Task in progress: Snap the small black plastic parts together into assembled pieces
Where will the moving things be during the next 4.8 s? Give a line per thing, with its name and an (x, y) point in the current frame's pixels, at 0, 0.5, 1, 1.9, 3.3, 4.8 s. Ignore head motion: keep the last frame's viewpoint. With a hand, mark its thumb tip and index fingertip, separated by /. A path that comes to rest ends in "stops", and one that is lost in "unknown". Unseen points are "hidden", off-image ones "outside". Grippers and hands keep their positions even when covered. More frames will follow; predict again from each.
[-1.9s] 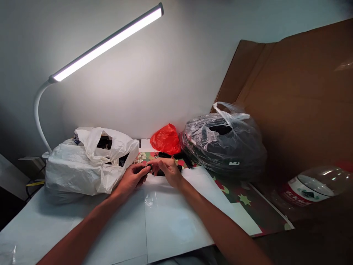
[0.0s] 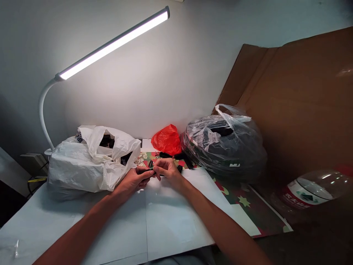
small black plastic clip: hidden hidden hidden (157, 158) (155, 168) (150, 166)
left hand: (155, 170)/(156, 179) (155, 170)/(150, 178) (153, 168)/(152, 165) (143, 166)/(147, 172) unknown
right hand: (153, 167)/(154, 173) (151, 169)/(154, 172) (152, 164)/(152, 167) (159, 157)/(158, 159) (155, 170)/(157, 171) (152, 170)/(148, 172)

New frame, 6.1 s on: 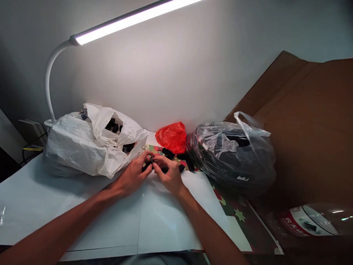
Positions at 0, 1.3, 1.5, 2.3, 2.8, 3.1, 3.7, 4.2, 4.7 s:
left hand: (154, 164)/(156, 160) (159, 159)/(156, 161) (160, 159)/(154, 162) (160, 159)/(151, 165) (161, 159)/(156, 164) (162, 159)/(154, 164) (162, 158)/(153, 163) (161, 157)/(152, 162) (160, 157)/(149, 159)
right hand: (153, 164)/(150, 161) (156, 163)/(150, 156) (157, 162)/(150, 156) (157, 162)/(151, 156) (157, 162)/(151, 156) (157, 162)/(151, 156) (157, 161)/(151, 156) (157, 160)/(152, 156) (158, 158)/(154, 158)

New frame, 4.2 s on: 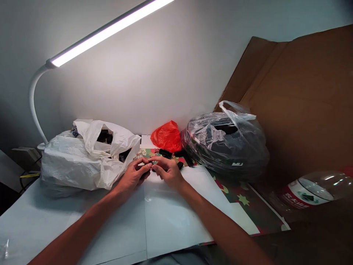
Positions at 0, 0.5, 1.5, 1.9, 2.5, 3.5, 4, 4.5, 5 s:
black plastic housing: (145, 170) (144, 167) (148, 171) (147, 168) (171, 152) hidden hidden hidden hidden
left hand: (155, 161)/(148, 167) (154, 161)/(146, 165) (157, 170)/(153, 168) (156, 168)/(153, 165) unknown
right hand: (153, 165)/(147, 161) (153, 162)/(150, 163) (154, 166)/(157, 170) (154, 164)/(155, 167) (176, 149)/(180, 145) (178, 171)/(165, 167) (167, 171)/(161, 170) (154, 171)/(151, 171) (142, 197)/(141, 194)

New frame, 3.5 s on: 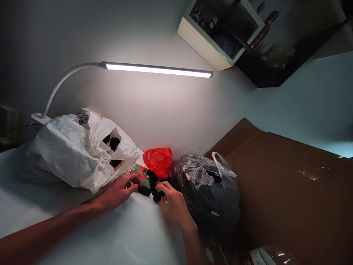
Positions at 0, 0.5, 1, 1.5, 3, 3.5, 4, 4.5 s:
black plastic housing with white label: hidden hidden hidden (132, 178) (134, 183) stops
right hand: (164, 197)/(153, 188) (158, 193)/(154, 189) (147, 187)/(144, 186) (119, 212)/(121, 207) (141, 181)/(142, 183) (142, 180)/(142, 184) (142, 180)/(142, 183) (141, 179)/(147, 180)

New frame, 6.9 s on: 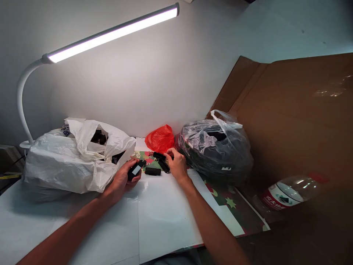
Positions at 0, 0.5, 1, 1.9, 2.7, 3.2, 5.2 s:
black plastic housing with white label: (136, 170) (140, 167) (138, 163) (145, 169) (143, 172) (142, 175) (143, 169)
small black plastic clip: (168, 155) (155, 155) (149, 158) (149, 159) hidden hidden hidden
left hand: (139, 158)/(140, 168) (146, 161)/(143, 167) (146, 163)/(144, 166) (146, 163)/(144, 175) (145, 165)/(145, 173) (150, 164)/(147, 173) (148, 170)/(142, 181)
right hand: (165, 153)/(165, 155) (159, 156)/(157, 157) (151, 159)/(151, 158) (152, 161)/(149, 158) (149, 162)/(145, 163) (149, 163)/(145, 165) (146, 170)/(149, 172)

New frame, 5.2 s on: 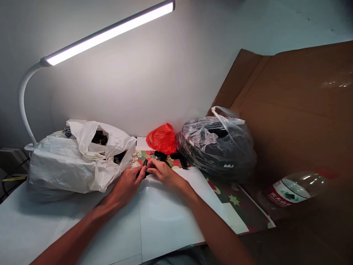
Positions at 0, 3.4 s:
left hand: (149, 169)/(143, 180) (138, 170)/(141, 173)
right hand: (147, 169)/(150, 171) (163, 170)/(161, 165)

